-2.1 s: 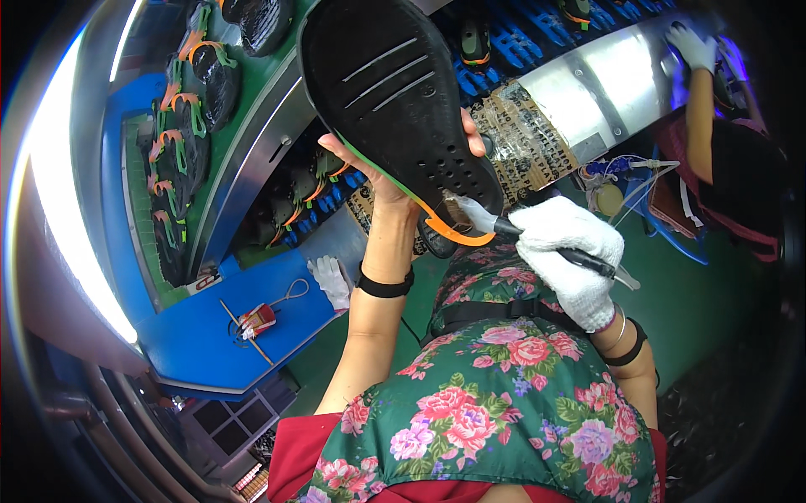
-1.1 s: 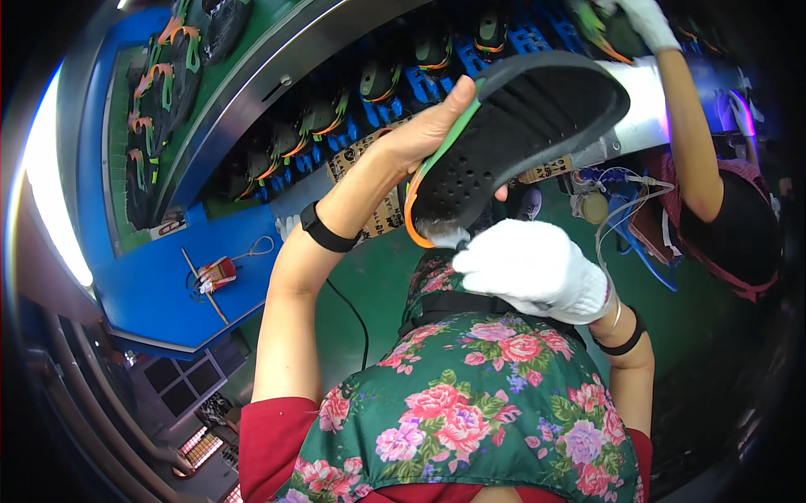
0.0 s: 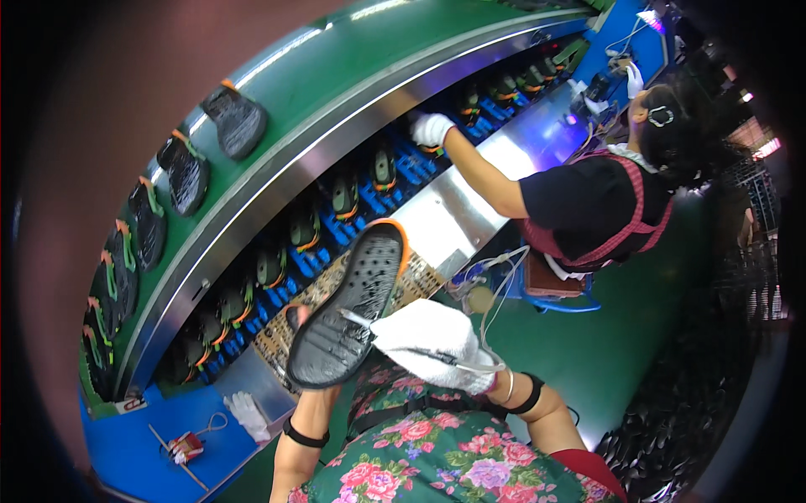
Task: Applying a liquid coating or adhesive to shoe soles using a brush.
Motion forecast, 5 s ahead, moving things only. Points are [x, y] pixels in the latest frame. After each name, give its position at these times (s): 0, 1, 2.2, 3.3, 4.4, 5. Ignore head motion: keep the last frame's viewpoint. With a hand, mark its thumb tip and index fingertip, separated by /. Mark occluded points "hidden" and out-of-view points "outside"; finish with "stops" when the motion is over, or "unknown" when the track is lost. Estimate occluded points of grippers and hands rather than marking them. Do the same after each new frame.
glue brush with feed tube: [375, 327] [376, 317] [389, 287] [403, 344] [415, 345] [419, 340]
black shoe sole with orange and green trim: [350, 306] [385, 307] [348, 261] [356, 244] [436, 252] [445, 249]
left hand: [303, 313]/[340, 297] [344, 321]/[399, 305] [311, 271]/[374, 240] [304, 261]/[387, 213] [367, 257]/[416, 248] [373, 260]/[415, 248]
right hand: [390, 348]/[380, 336] [407, 346]/[385, 337] [401, 335]/[390, 317] [424, 366]/[417, 361] [437, 374]/[422, 368] [442, 362]/[430, 359]

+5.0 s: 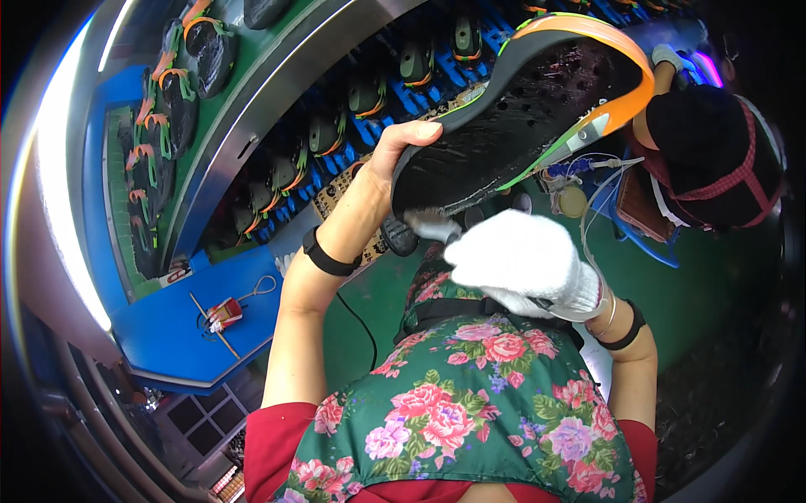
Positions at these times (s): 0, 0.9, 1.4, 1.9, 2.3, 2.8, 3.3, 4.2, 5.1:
glue brush with feed tube: [456, 240] [533, 100] [571, 184] [536, 174] [512, 154] [514, 141] [507, 140] [461, 135] [416, 186]
black shoe sole with orange and green trim: [516, 123] [479, 153] outside outside outside stops
black shoe sole with orange and green trim: hidden hidden hidden hidden hidden hidden hidden [371, 197] [413, 189]
left hand: [416, 123]/[481, 118] [427, 146]/[491, 149] [220, 64]/outside outside outside unknown
right hand: [481, 277]/[462, 271] [530, 151]/[519, 133] [582, 199]/[583, 184] [548, 180]/[543, 163] [522, 161]/[517, 149] [517, 146]/[514, 140] [509, 146]/[507, 138] [479, 151]/[470, 122] [441, 212]/[434, 196]

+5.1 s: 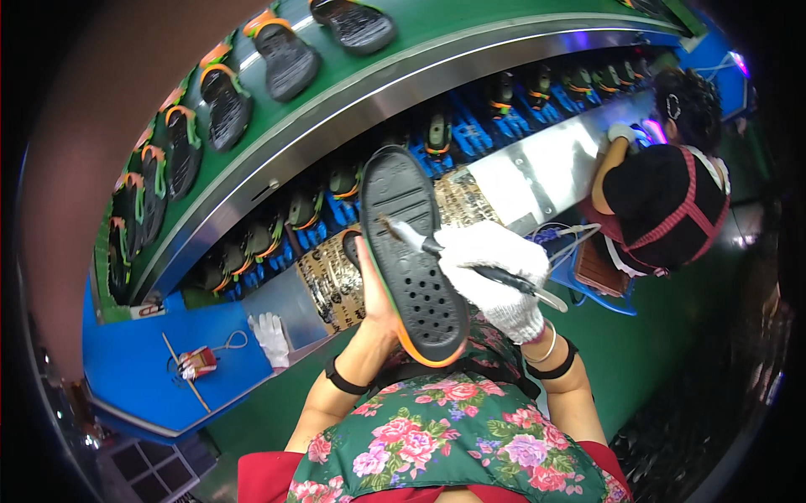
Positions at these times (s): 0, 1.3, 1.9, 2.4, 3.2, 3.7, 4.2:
glue brush with feed tube: [431, 246] [399, 253] [408, 256] [421, 242] [413, 274] [428, 269] [427, 277]
black shoe sole with orange and green trim: [413, 255] [408, 236] [403, 227] [396, 227] [380, 191] [375, 188] [381, 183]
left hand: [354, 240]/[409, 220] [355, 255]/[419, 235] [349, 239]/[413, 221] [331, 226]/[415, 216] [305, 208]/[401, 187] [296, 209]/[396, 180] [298, 210]/[405, 189]
right hand: [448, 268]/[447, 254] [433, 296]/[418, 273] [429, 291]/[411, 278] [434, 285]/[419, 269] [433, 302]/[422, 291] [442, 304]/[431, 289] [443, 307]/[431, 295]

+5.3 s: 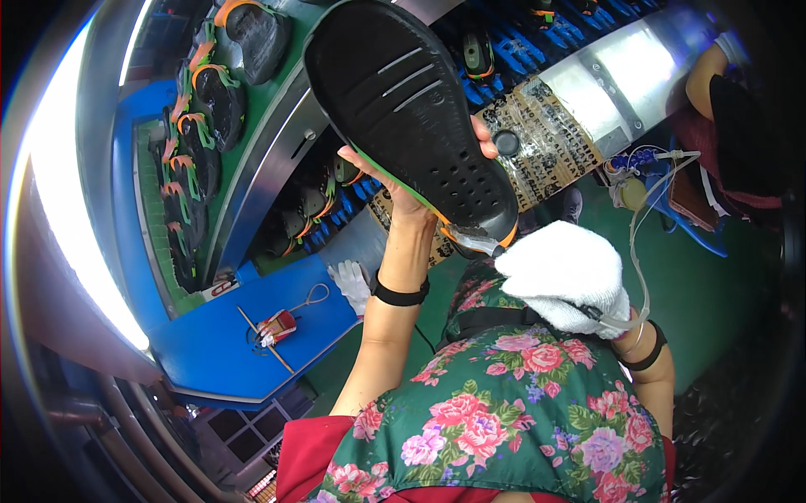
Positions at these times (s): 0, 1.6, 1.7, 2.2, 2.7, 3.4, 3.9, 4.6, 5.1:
glue brush with feed tube: [500, 253] [503, 271] [507, 267] [538, 166] [530, 193] [538, 110] [533, 174] [522, 191] [538, 168]
black shoe sole with orange and green trim: [413, 126] [531, 156] [529, 158] [499, 175] [496, 167] [531, 173] [505, 164] [494, 132] [464, 108]
left hand: [320, 165]/[449, 102] [448, 111]/[534, 136] [459, 115]/[532, 139] [462, 148]/[504, 141] [439, 170]/[487, 162] [475, 174]/[540, 163] [460, 175]/[528, 161] [454, 155]/[526, 118] [417, 127]/[518, 77]
right hand: [519, 289]/[500, 287] [535, 296]/[516, 296] [537, 296]/[521, 295] [559, 194]/[552, 177] [541, 231]/[530, 217] [551, 188]/[527, 153] [549, 222]/[539, 200] [553, 226]/[550, 216] [546, 224]/[538, 219]

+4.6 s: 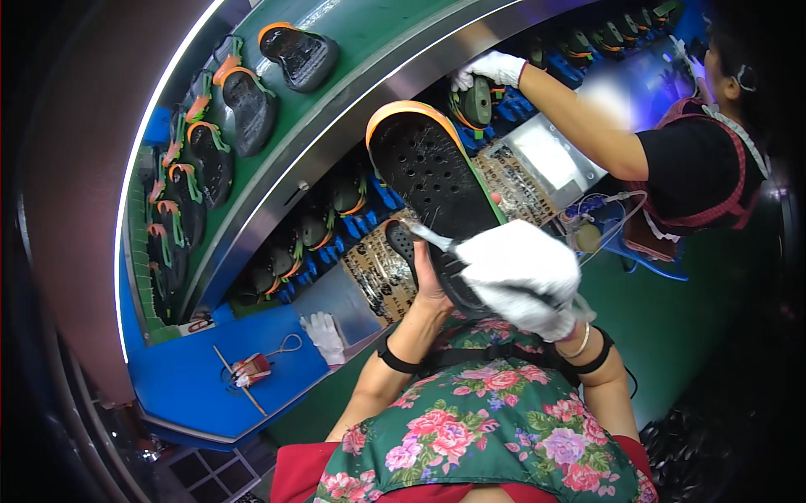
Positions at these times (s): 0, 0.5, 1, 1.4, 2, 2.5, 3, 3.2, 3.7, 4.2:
glue brush with feed tube: [453, 248] [466, 230] [458, 263] [478, 250] [463, 281] [476, 267] [481, 275] [481, 278] [504, 246] [499, 260]
black shoe sole with orange and green trim: [438, 201] [415, 182] [404, 165] [398, 163] [430, 156] [484, 176] [510, 186] [502, 178] [494, 178] [474, 184]
left hand: [404, 222]/[466, 188] [377, 199]/[458, 156] [370, 185]/[455, 139] [356, 184]/[441, 132] [361, 179]/[458, 131] [414, 171]/[485, 168] [440, 177]/[483, 179] [436, 165]/[486, 168] [444, 174]/[500, 178] [432, 186]/[493, 180]
right hand: [481, 273]/[475, 265] [475, 272]/[465, 268] [481, 287]/[474, 275] [491, 283]/[488, 274] [490, 309]/[479, 295] [498, 306]/[480, 297] [505, 313]/[483, 311] [500, 303]/[493, 298] [520, 260]/[517, 249] [521, 273]/[514, 259]

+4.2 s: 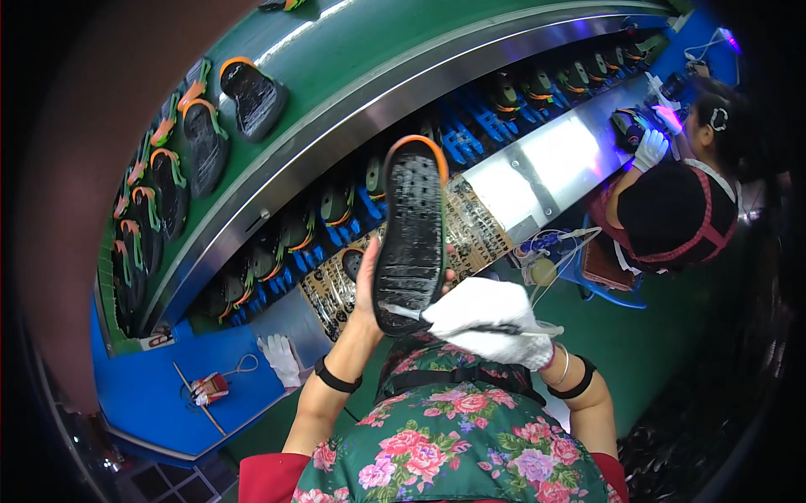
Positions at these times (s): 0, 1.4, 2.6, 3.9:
glue brush with feed tube: [426, 317] [513, 255] [497, 258] [554, 258]
black shoe sole with orange and green trim: [411, 236] [328, 84] [317, 58] [317, 58]
black shoe sole with orange and green trim: [353, 265] [353, 265] [379, 284] [384, 7]
left hand: [373, 233]/[434, 229] [285, 106]/[350, 79] [413, 314]/[363, 296] [406, 12]/outside
right hand: [447, 329]/[439, 318] [525, 260]/[522, 244] [513, 260]/[508, 245] [567, 266]/[568, 253]

